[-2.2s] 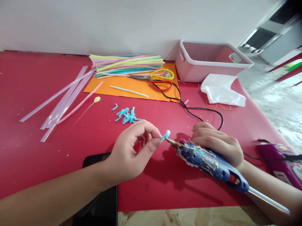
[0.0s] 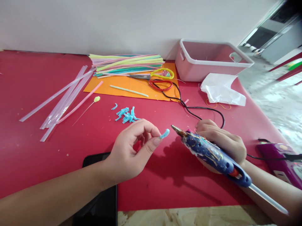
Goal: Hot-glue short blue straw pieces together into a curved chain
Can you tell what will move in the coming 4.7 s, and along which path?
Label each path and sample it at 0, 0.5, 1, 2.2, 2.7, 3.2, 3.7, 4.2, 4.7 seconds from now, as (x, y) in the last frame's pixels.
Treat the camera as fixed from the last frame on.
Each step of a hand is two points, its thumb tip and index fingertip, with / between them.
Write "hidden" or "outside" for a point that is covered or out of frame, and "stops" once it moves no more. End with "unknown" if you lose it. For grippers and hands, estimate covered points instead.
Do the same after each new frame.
blue hot glue gun: (216, 158) (209, 163) (211, 156) (210, 158) (215, 162) (210, 161) (211, 159) (179, 130) (178, 133)
short blue straw piece: (165, 134) (165, 133) (165, 134) (166, 136) (166, 133) (165, 133) (165, 135) (166, 134) (179, 160)
left hand: (159, 138)/(157, 142) (159, 137)/(158, 141) (159, 138)/(158, 142) (160, 139)/(159, 143) (159, 138)/(157, 141) (159, 137)/(158, 141) (159, 137)/(158, 141) (160, 137)/(158, 143) (163, 153)/(170, 160)
right hand: (194, 148)/(193, 144) (196, 152)/(187, 148) (194, 149)/(189, 145) (193, 150)/(191, 147) (195, 149)/(191, 147) (195, 149)/(189, 148) (194, 149)/(191, 147) (190, 137)/(181, 125) (185, 170)/(181, 151)

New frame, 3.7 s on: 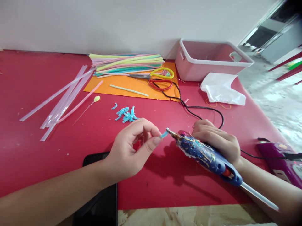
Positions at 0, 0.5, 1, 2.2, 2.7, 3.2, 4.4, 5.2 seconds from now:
blue hot glue gun: (210, 158) (178, 130) (178, 133) stops
short blue straw piece: (165, 134) (166, 134) (178, 160) (184, 186) (185, 182) (182, 176) (181, 163) (181, 162)
left hand: (159, 137)/(158, 141) (159, 136)/(158, 142) (163, 153)/(170, 159) (172, 171)/(181, 182) (171, 167)/(178, 177) (169, 162)/(176, 171) (173, 164)/(174, 166) (174, 163)/(174, 165)
right hand: (194, 149)/(190, 146) (190, 136)/(181, 125) (185, 169)/(180, 150) (188, 198)/(190, 192) (194, 177)/(184, 180) (184, 174)/(183, 179) (183, 162)/(178, 158) (182, 164)/(175, 154)

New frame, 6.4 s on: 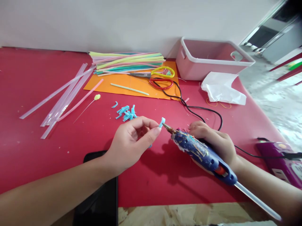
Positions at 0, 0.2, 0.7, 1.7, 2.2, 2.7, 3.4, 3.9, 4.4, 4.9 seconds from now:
blue hot glue gun: (207, 156) (209, 158) (210, 160) (210, 156) (211, 153) (207, 149) (178, 134) (179, 131) stops
short blue straw piece: (162, 123) (166, 127) (166, 127) (165, 127) (165, 129) (167, 129) (168, 131) (181, 158) (185, 167) (185, 171)
left hand: (160, 129)/(158, 130) (161, 133)/(160, 137) (161, 134)/(159, 137) (160, 133)/(158, 136) (160, 133)/(159, 136) (161, 134)/(160, 137) (162, 135)/(161, 138) (171, 156)/(175, 159) (170, 161)/(177, 165) (168, 162)/(179, 171)
right hand: (189, 152)/(190, 145) (190, 152)/(190, 145) (193, 154)/(191, 146) (192, 151)/(190, 145) (194, 149)/(193, 142) (191, 147)/(191, 139) (193, 136)/(180, 126) (181, 167)/(180, 153) (177, 176)/(182, 165) (182, 177)/(182, 174)

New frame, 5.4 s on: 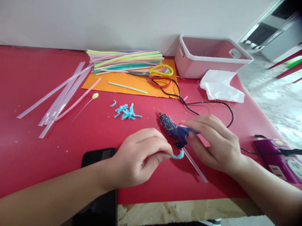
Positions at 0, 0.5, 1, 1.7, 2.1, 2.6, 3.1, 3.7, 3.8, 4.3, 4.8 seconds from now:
blue hot glue gun: (177, 131) (177, 131) (201, 151) (205, 154) (208, 153) (209, 157) (212, 160) (214, 154) (215, 151) (214, 163) (210, 167)
short blue straw piece: (178, 156) (156, 119) (159, 121) (163, 126) (163, 128) (164, 129) (165, 132) (167, 135) (167, 137) stops
left hand: (165, 152)/(171, 156) (158, 125)/(153, 126) (160, 127)/(155, 129) (162, 133)/(157, 135) (158, 132)/(157, 136) (157, 132)/(157, 136) (157, 135)/(159, 139) (154, 135)/(160, 141) (153, 134)/(160, 140) (157, 139)/(159, 141) (161, 142)/(160, 145)
right hand: (191, 137)/(180, 126) (191, 135)/(177, 125) (190, 146)/(186, 141) (190, 149)/(186, 143) (191, 147)/(188, 143) (191, 147)/(189, 145) (192, 147)/(188, 146) (191, 144)/(192, 143) (191, 144)/(194, 143) (192, 152)/(190, 149) (194, 151)/(189, 150)

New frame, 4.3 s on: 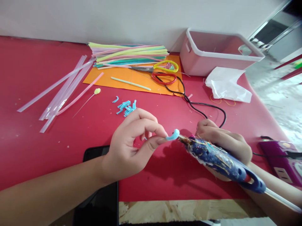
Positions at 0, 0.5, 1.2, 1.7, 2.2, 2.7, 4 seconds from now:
blue hot glue gun: (224, 164) (220, 168) (222, 165) (225, 163) (229, 167) (226, 165) (187, 127)
short blue straw piece: (174, 136) (175, 136) (175, 135) (176, 137) (173, 133) (175, 137) (182, 152)
left hand: (163, 137)/(166, 139) (167, 141)/(167, 143) (167, 141)/(167, 144) (167, 141)/(168, 143) (166, 140)/(166, 141) (167, 141)/(168, 143) (175, 150)/(175, 156)
right hand: (199, 152)/(197, 149) (202, 150)/(195, 150) (202, 151)/(197, 149) (200, 150)/(197, 148) (203, 150)/(200, 148) (202, 148)/(199, 147) (189, 146)/(189, 145)

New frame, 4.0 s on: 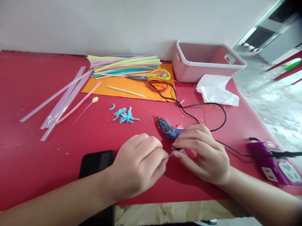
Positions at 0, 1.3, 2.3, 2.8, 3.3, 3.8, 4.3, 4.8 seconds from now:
short blue straw piece: (170, 156) (172, 154) (174, 164) (156, 131) (141, 144) (141, 142) stops
left hand: (164, 154)/(164, 160) (167, 156)/(167, 159) (168, 162)/(170, 167) (150, 135)/(149, 138) (136, 144)/(139, 148) (127, 121)/(128, 116) (124, 116)/(125, 117) (122, 115)/(123, 114)
right hand: (176, 150)/(175, 149) (173, 160)/(172, 158) (176, 155)/(176, 163) (183, 146)/(183, 158) (182, 149)/(183, 162) (192, 135)/(185, 132) (190, 134)/(180, 131) (188, 133)/(180, 132)

